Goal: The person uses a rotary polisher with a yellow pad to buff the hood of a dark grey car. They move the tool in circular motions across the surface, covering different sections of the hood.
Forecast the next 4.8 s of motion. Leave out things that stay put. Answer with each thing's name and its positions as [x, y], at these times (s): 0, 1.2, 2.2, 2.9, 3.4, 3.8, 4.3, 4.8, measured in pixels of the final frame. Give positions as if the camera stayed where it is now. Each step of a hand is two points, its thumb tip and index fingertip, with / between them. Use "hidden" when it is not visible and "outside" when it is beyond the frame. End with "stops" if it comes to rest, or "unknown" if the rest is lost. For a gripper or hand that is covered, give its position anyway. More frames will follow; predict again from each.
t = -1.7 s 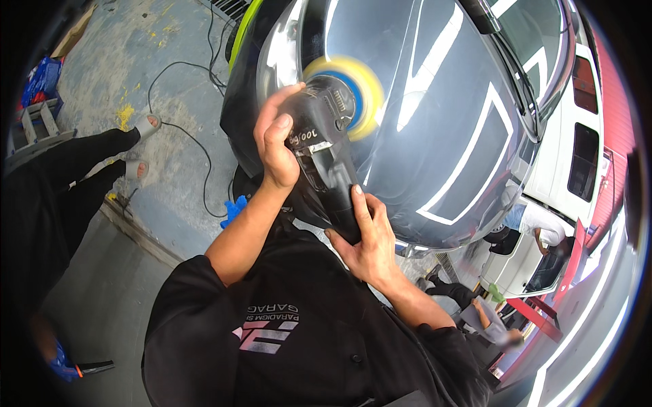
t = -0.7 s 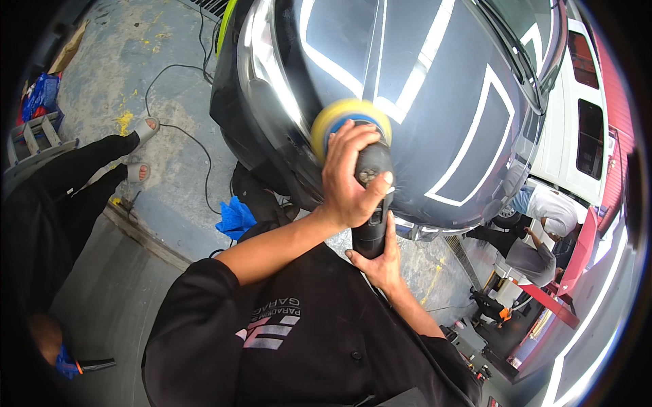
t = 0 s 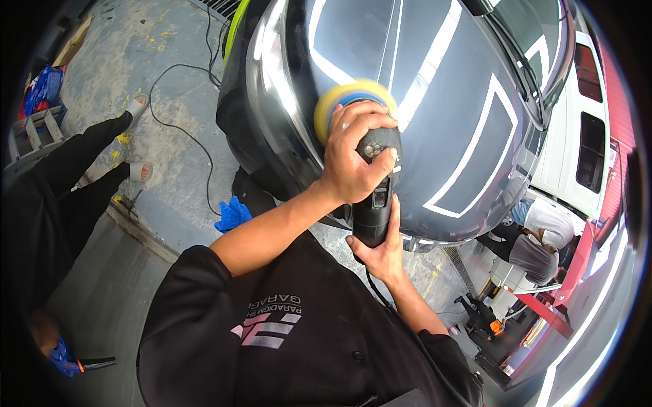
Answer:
black rotary polisher with yellow pad: [374, 160] [339, 136] [305, 110] [299, 85] [296, 73] [302, 62] [345, 81] [366, 107]
left hand: [392, 153]/[390, 125] [355, 120]/[354, 90] [275, 106]/[293, 68] [261, 71]/[288, 42] [258, 56]/[286, 29] [276, 36]/[299, 13] [358, 61]/[370, 29] outside/[431, 370]
right hand: [350, 239]/[397, 193] [308, 222]/[363, 170] [295, 216]/[339, 163] [289, 198]/[334, 139] [285, 188]/[332, 127] [281, 179]/[340, 120] [285, 172]/[354, 136] [297, 172]/[354, 153]

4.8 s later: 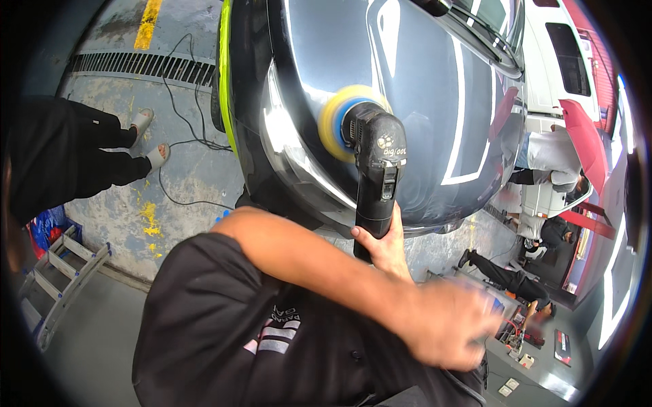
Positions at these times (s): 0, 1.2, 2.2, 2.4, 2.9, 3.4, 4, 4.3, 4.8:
black rotary polisher with yellow pad: [379, 155] [384, 153] [400, 113] [403, 106] [403, 85] [404, 70] [411, 46] [411, 36] [411, 26]
left hand: [464, 354]/[479, 326] [435, 152]/[431, 135] [437, 89]/[432, 84] [438, 79]/[432, 75] [435, 52]/[430, 51] [435, 34]/[431, 34] [442, 18]/[438, 10] [443, 12]/[439, 1] outside
right hand: [352, 230]/[383, 192] [358, 216]/[386, 183] [384, 171]/[398, 151] [388, 162]/[402, 144] [392, 132]/[404, 121] [407, 102]/[404, 102] [416, 65]/[408, 74] [418, 49]/[409, 61] [421, 36]/[411, 50]

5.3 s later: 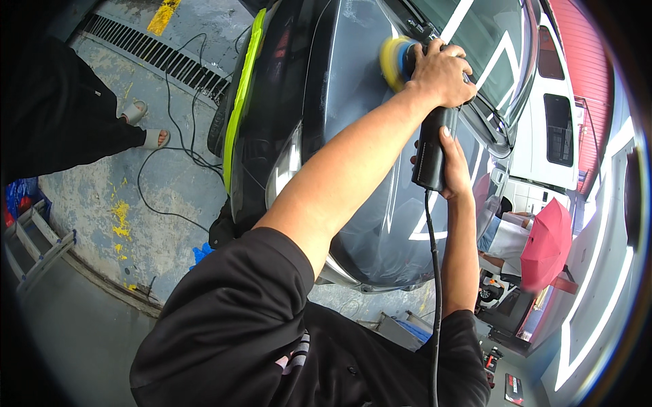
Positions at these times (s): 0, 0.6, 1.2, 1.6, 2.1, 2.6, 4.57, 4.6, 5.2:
black rotary polisher with yellow pad: [435, 110] [429, 95] [425, 83] [424, 73] [421, 54] [416, 40] [414, 71] [413, 72] [414, 86]
left hand: [470, 87]/[467, 74] [463, 69]/[459, 54] [458, 57]/[454, 42] [457, 45]/[453, 30] [448, 25]/[443, 14] [434, 6]/outside [425, 17]/[424, 17] [426, 17]/[424, 17] [428, 36]/[426, 32]
right hand: [444, 125]/[427, 131] [438, 111]/[423, 117] [434, 96]/[421, 105] [434, 85]/[419, 94] [425, 66]/[414, 75] [424, 52]/[416, 67] [421, 96]/[415, 93] [421, 98]/[414, 94] [420, 117]/[414, 112]

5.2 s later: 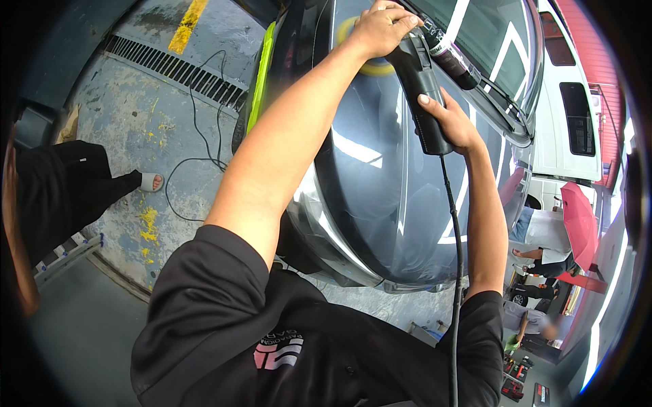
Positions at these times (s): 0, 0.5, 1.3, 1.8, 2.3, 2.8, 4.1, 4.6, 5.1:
black rotary polisher with yellow pad: [411, 69] [408, 75] [409, 103] [399, 140] [387, 162] [378, 176] [342, 151] [371, 231] [378, 275]
left hand: [413, 19]/[414, 18] [415, 28]/[420, 29] [419, 57]/[422, 57] [409, 91]/[411, 90] [389, 115]/[396, 117] [389, 136]/[395, 128] [367, 125]/[377, 113] [402, 231]/[411, 220] [410, 287]/[415, 283]
right hand: [419, 95]/[417, 96] [417, 105]/[418, 102] [410, 140]/[414, 129] [394, 182]/[406, 155] [371, 213]/[392, 184] [358, 224]/[384, 193] [299, 211]/[340, 183] [330, 266]/[348, 250] [349, 302]/[347, 291]

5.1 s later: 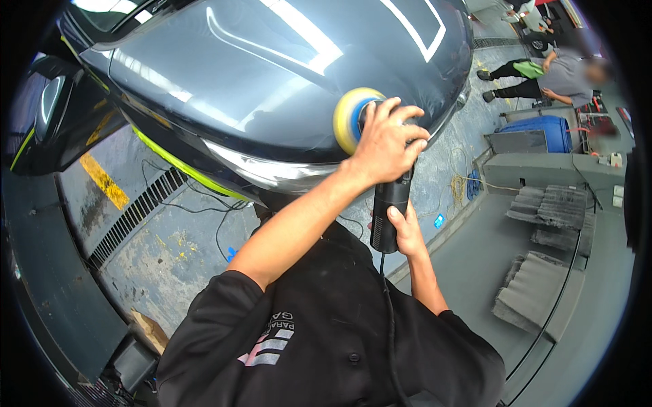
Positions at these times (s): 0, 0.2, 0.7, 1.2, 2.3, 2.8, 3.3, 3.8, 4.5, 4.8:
black rotary polisher with yellow pad: [387, 163] [367, 160] [271, 133] [174, 100] [149, 87] [234, 125] [342, 151] [344, 159] [283, 159] [257, 155]
left hand: [421, 145]/[422, 137] [394, 138]/[401, 128] [274, 103]/[274, 86] [155, 62]/[158, 50] [116, 50]/[122, 37] [210, 85]/[210, 69] [360, 128]/[360, 118] [363, 163]/[322, 131] [277, 191]/[245, 157] [238, 185]/[215, 150]
right hand: [389, 207]/[384, 194] [368, 214]/[368, 198] [286, 201]/[304, 159] [185, 153]/[216, 108] [143, 129]/[174, 85] [250, 190]/[267, 133] [359, 212]/[361, 179] [369, 224]/[371, 187] [326, 217]/[330, 177] [302, 220]/[309, 177]

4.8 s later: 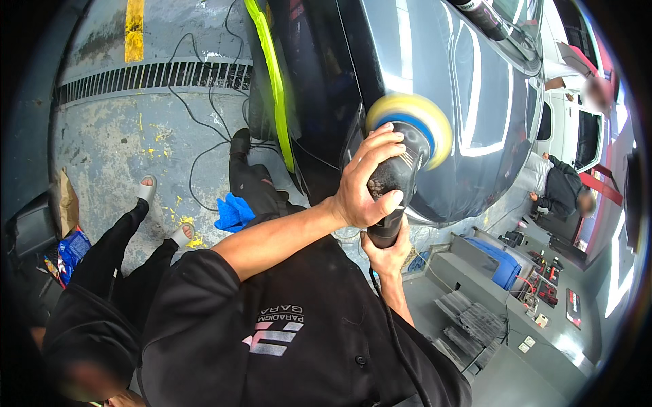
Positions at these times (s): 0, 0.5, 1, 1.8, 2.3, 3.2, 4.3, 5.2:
black rotary polisher with yellow pad: [395, 169] [380, 133] [353, 77] [314, 3] [346, 90] [402, 198] [346, 84] outside
left hand: [397, 196]/[400, 149] [368, 142]/[374, 95] [334, 60]/[348, 26] outside [331, 81]/[345, 36] [413, 223]/[427, 189] [329, 69]/[343, 36] outside
right hand: [364, 233]/[396, 207] [347, 206]/[386, 178] [318, 164]/[378, 133] [283, 90]/[342, 48] [319, 179]/[365, 142] [350, 252]/[385, 229] [313, 179]/[366, 146] [287, 64]/[355, 38]

